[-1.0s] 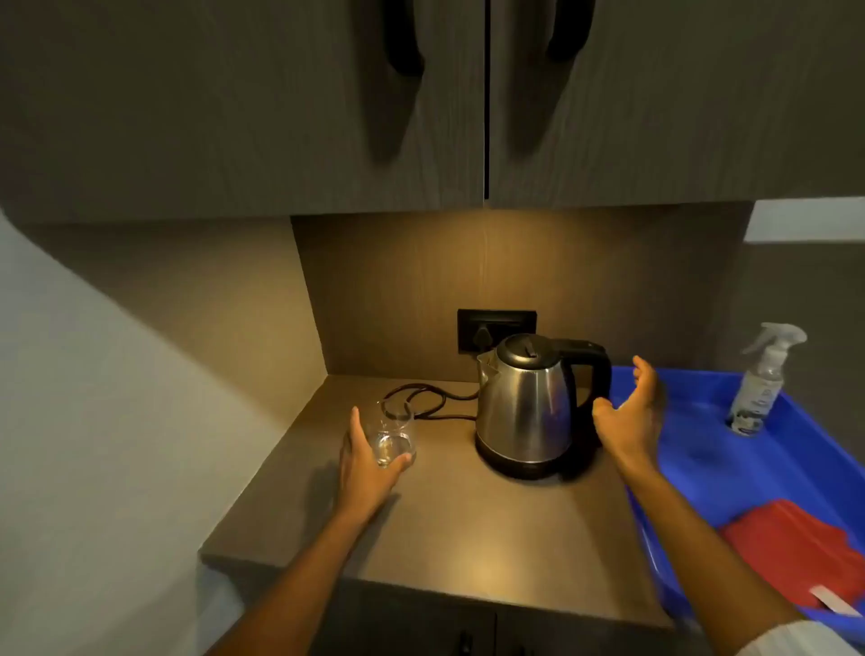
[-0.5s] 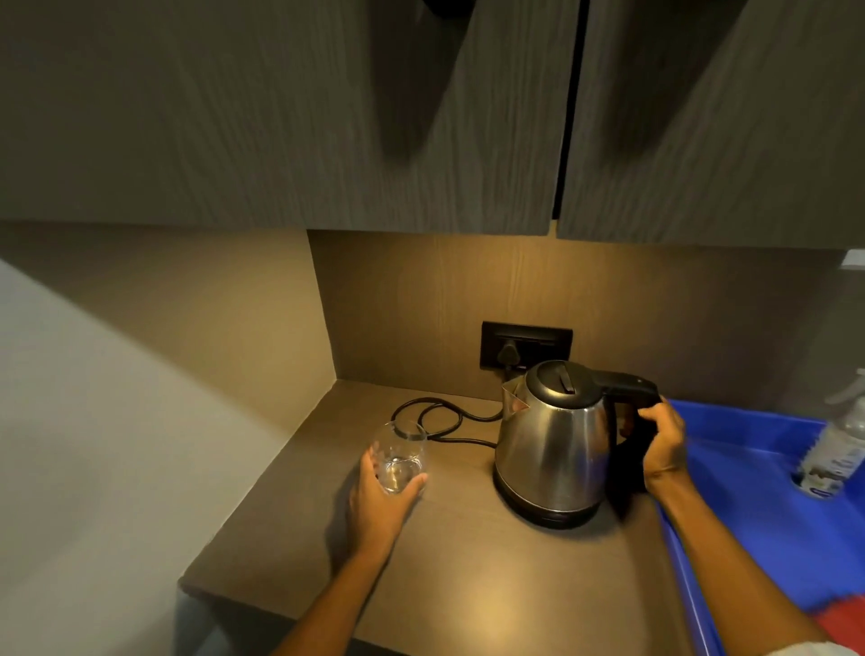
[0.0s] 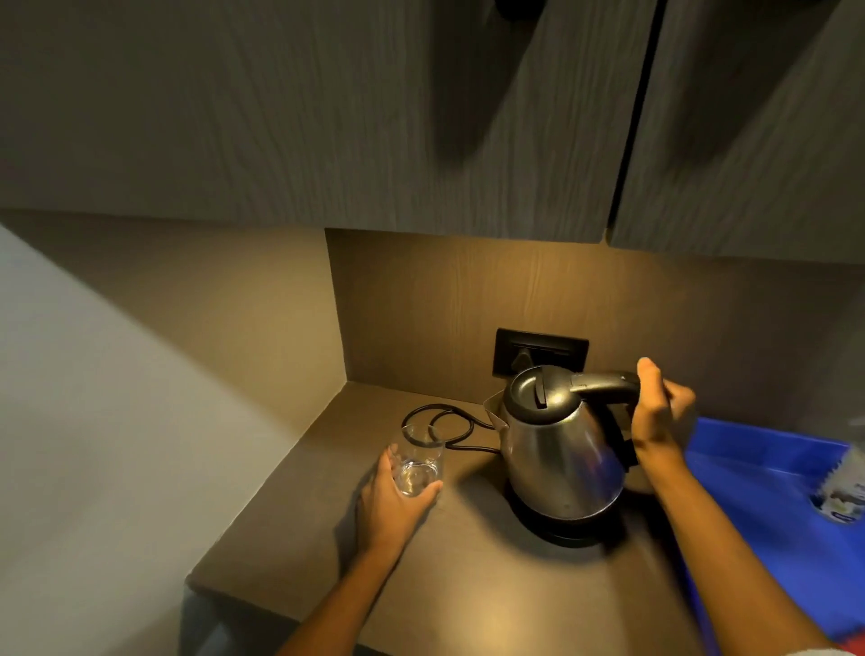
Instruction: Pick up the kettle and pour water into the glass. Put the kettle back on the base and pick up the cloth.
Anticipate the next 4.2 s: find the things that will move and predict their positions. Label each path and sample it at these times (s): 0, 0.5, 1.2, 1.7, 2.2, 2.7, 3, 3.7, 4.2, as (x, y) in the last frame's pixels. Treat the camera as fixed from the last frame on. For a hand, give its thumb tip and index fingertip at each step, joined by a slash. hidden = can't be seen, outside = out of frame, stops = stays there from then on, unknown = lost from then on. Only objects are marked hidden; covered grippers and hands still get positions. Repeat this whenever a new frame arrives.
stainless steel electric kettle: (561, 444) (526, 422) (510, 410) (508, 402) (504, 401) (519, 421) (528, 432) (565, 458) (566, 460)
left hand: (443, 484)/(388, 444) (442, 486)/(389, 444) (441, 485)/(397, 444) (444, 486)/(399, 441) (443, 485)/(400, 445) (443, 482)/(389, 441) (446, 482)/(389, 441) (439, 485)/(381, 442) (591, 568)/(581, 519)
right hand: (647, 360)/(633, 404) (525, 311)/(553, 357) (480, 311)/(513, 346) (469, 308)/(507, 340) (463, 315)/(506, 339) (536, 313)/(561, 361) (603, 344)/(593, 389) (687, 406)/(662, 435) (761, 544)/(758, 533)

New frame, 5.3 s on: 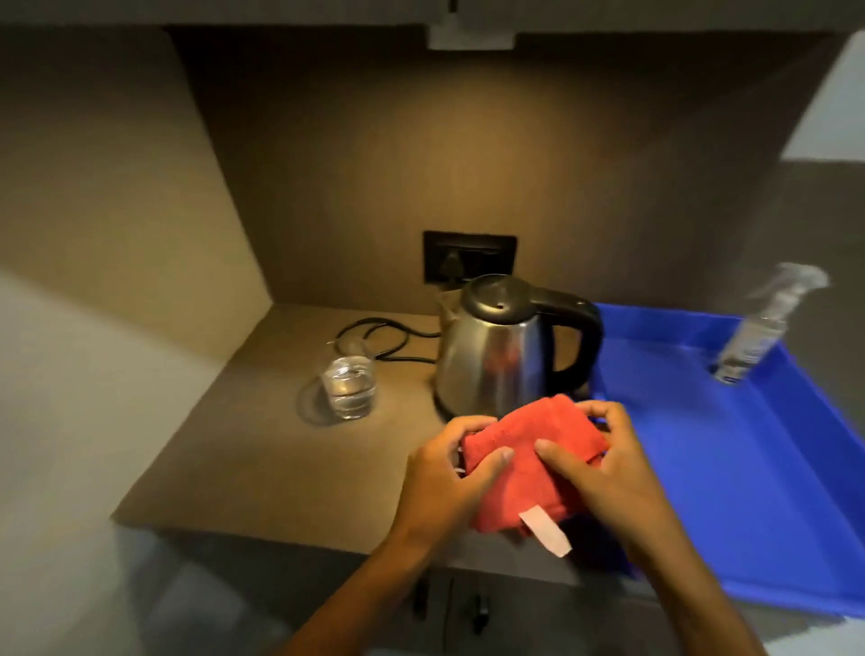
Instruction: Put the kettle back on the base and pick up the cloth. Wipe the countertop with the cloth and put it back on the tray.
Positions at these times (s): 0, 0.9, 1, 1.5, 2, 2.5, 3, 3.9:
clear drinking glass: (349, 383) (338, 365) (325, 357) (251, 356) (261, 355) (278, 355) (295, 370) (317, 427)
red cloth: (534, 460) (398, 453) (394, 442) (340, 384) (343, 438) (331, 424) (369, 406) (547, 451)
left hand: (508, 453)/(499, 423) (370, 386)/(320, 355) (358, 380)/(310, 347) (284, 381)/(230, 339) (294, 384)/(249, 339) (307, 390)/(269, 342) (322, 400)/(298, 357) (525, 434)/(495, 394)
right hand: (535, 447)/(568, 411) (361, 475)/(382, 417) (356, 457)/(381, 405) (298, 395)/(324, 362) (323, 460)/(329, 415) (303, 445)/(312, 403) (354, 442)/(376, 397) (553, 497)/(570, 433)

